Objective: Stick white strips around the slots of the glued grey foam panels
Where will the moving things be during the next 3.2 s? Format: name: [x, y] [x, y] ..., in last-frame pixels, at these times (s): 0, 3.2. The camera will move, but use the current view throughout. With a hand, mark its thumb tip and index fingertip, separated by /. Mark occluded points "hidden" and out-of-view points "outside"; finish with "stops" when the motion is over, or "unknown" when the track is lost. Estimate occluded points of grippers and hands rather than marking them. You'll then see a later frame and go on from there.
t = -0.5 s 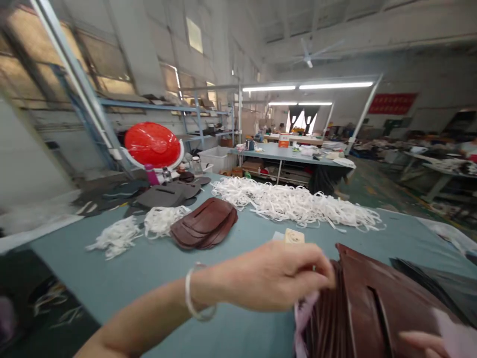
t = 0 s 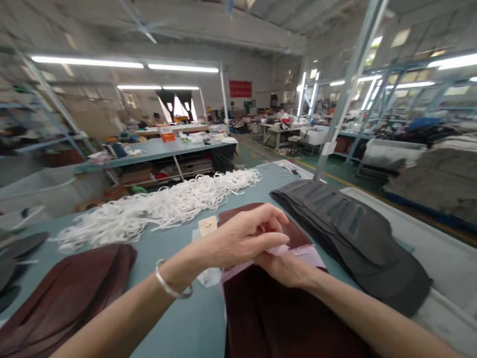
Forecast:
pink fabric tie strip: [257, 263] [238, 266]
left hand: [283, 242]/[287, 232] [212, 249]/[213, 273]
right hand: [246, 251]/[248, 259] [265, 256]/[259, 261]

